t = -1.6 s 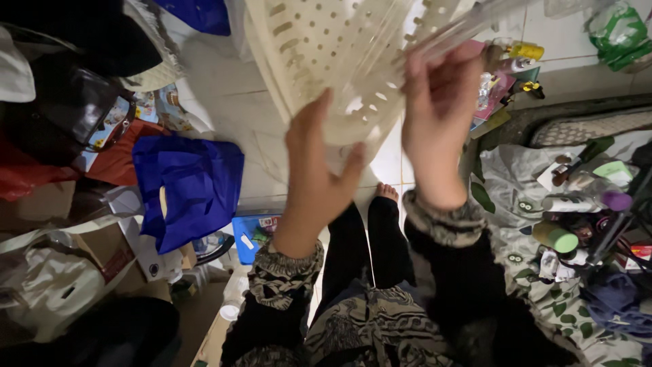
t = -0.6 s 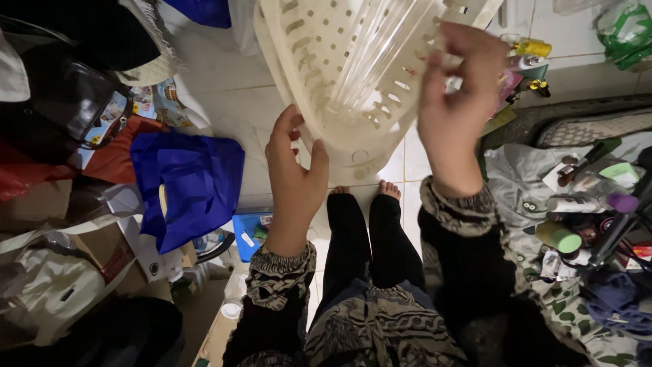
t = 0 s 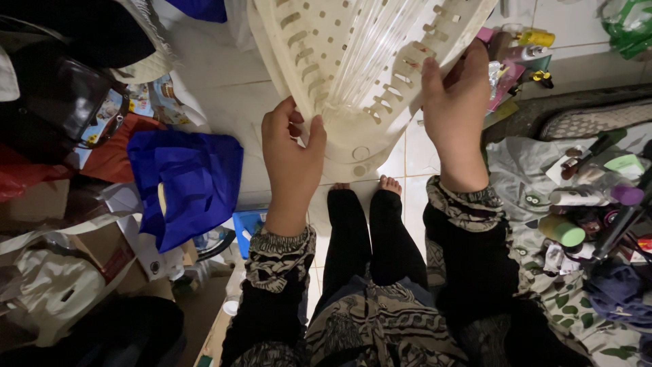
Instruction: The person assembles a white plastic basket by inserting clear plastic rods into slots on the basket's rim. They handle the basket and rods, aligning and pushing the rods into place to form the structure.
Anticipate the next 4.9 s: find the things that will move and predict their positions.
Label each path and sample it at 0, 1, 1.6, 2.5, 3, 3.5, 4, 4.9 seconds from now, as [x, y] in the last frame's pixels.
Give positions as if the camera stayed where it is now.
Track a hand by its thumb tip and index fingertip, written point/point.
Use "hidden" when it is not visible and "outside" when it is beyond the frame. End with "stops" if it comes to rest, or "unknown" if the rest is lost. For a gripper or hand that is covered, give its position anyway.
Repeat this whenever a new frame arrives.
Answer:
white perforated triangular basket: [362, 51] [403, 66] [541, 67] [440, 107] [431, 86] [399, 225] stops
white tiered corner basket rack: [265, 51] [265, 51] [347, 54] [372, 80] [357, 90] [352, 104] [350, 112] [358, 129]
clear plastic rods: [372, 49] [400, 66] [517, 71] [425, 124] [426, 98] [411, 110] stops
left hand: [320, 121]/[299, 97] [355, 147]/[328, 120] [362, 161]/[350, 134] [384, 162]/[372, 153] [374, 169]/[357, 162] [373, 170]/[359, 160] [341, 182]/[335, 169] [370, 203]/[365, 188]
right hand: [428, 60]/[449, 42] [475, 64]/[487, 37] [556, 122]/[598, 85] [435, 130]/[450, 116] [429, 115]/[440, 104] [435, 125]/[446, 111] [366, 201]/[375, 179] [349, 218]/[347, 204]

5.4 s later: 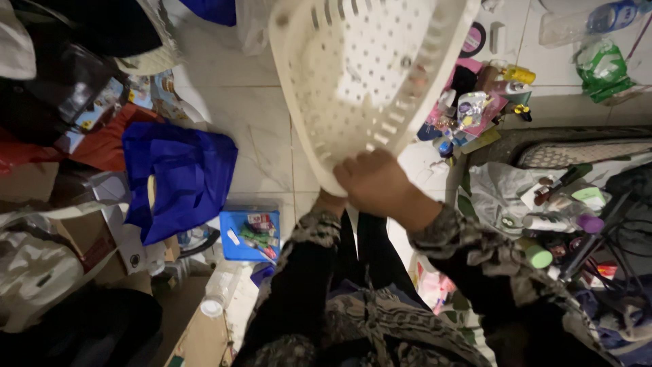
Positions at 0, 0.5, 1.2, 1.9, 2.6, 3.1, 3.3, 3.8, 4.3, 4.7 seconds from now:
white tiered corner basket rack: [365, 80] [366, 79] [337, 67] [329, 70] [326, 71] [343, 66] [332, 70] [318, 74] [310, 71] [322, 71]
left hand: [363, 171]/[360, 154] [358, 179]/[355, 163] [289, 159]/[290, 141] [396, 144]/[389, 117] [423, 125]/[425, 109] [421, 126]/[419, 110] [415, 133]/[411, 114] [400, 138]/[401, 124] [342, 146]/[335, 123] [368, 135]/[317, 116]
right hand: [348, 189]/[347, 177] [341, 183]/[340, 172] [435, 44]/[448, 18] [434, 138]/[432, 107] [441, 102]/[430, 100] [439, 112]/[424, 109] [431, 120]/[418, 117] [419, 126]/[405, 121] [400, 132]/[388, 136] [418, 117]/[417, 104]

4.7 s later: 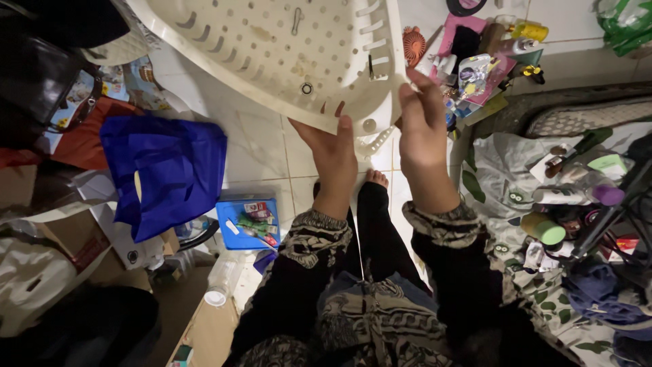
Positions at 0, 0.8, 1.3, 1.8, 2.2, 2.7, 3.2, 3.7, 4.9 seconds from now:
white tiered corner basket rack: [290, 43] [327, 29] [327, 26] [322, 16] [321, 5] outside outside [360, 22] [322, 51]
left hand: [348, 116]/[291, 97] [320, 97]/[248, 69] [310, 87]/[250, 34] [307, 85]/[248, 28] [303, 91]/[245, 26] [302, 93]/[250, 25] [291, 69]/outside [319, 134]/[303, 119] [405, 105]/[401, 78]
right hand: [405, 93]/[404, 77] [391, 71]/[427, 20] [397, 81]/[421, 12] [382, 78]/[425, 11] [372, 89]/[427, 26] [365, 97]/[427, 42] [366, 106]/[425, 58] [462, 7]/outside [387, 98]/[388, 86]

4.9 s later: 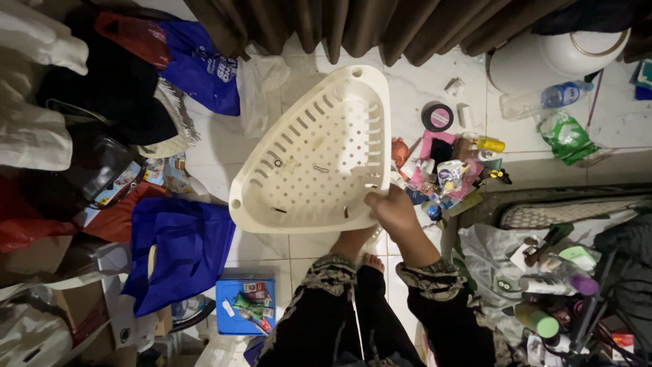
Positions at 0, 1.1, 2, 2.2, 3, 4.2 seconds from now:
white tiered corner basket rack: [321, 163] [316, 170] [319, 138] [303, 127] [292, 132] [293, 139]
left hand: [386, 202]/[382, 182] [362, 229]/[357, 209] [300, 199]/[295, 183] [280, 182]/[258, 179] [369, 200]/[361, 182] [367, 211]/[365, 196]
right hand: [369, 196]/[370, 187] [361, 211]/[360, 215] [394, 171]/[401, 152] [378, 184]/[385, 166] [357, 192]/[369, 179] [354, 211]/[361, 201]

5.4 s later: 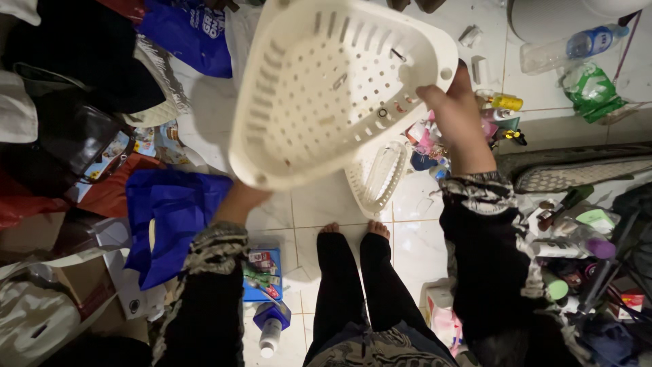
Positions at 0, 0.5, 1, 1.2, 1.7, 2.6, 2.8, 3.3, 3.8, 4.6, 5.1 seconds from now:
white tiered corner basket rack: [336, 90] [332, 84] [327, 82] [322, 83] [320, 81] [321, 87] [340, 94] [388, 99] [483, 124] outside outside
left hand: [288, 169]/[287, 152] [272, 140]/[257, 123] [258, 133]/[241, 112] [257, 132]/[238, 110] [253, 115]/[240, 96] [209, 90]/[203, 60] [236, 64]/[214, 36] [263, 118]/[257, 98] [276, 40]/outside unknown
right hand: [423, 88]/[435, 57] [456, 107]/[440, 85] [423, 114]/[420, 103] [420, 113]/[417, 104] [412, 117]/[413, 104] [460, 58]/[448, 55] [480, 75]/[465, 76] [552, 122]/[528, 116] outside outside outside

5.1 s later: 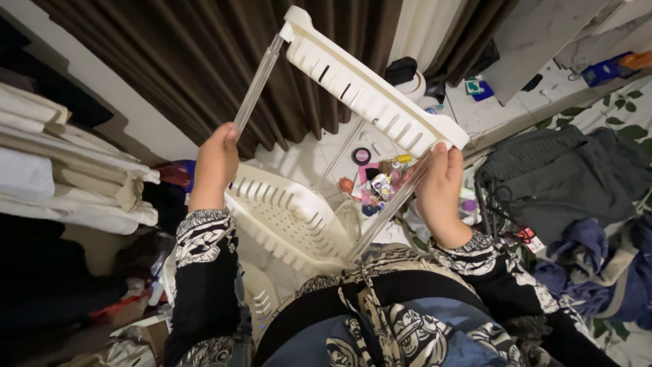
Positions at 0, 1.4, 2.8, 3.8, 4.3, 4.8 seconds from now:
white tiered corner basket rack: [316, 173] [299, 166] [329, 157] [384, 141] [377, 134] [358, 135]
left hand: [233, 131]/[234, 124] [393, 205]/[395, 210] [387, 189]/[385, 193] [324, 203]/[337, 193] [319, 201]/[332, 200] [306, 208]/[318, 205]
right hand: [441, 144]/[428, 147] [410, 152]/[425, 149] [412, 130]/[429, 127] [461, 156]/[482, 119] [461, 121]/[484, 113] [456, 121]/[472, 116]

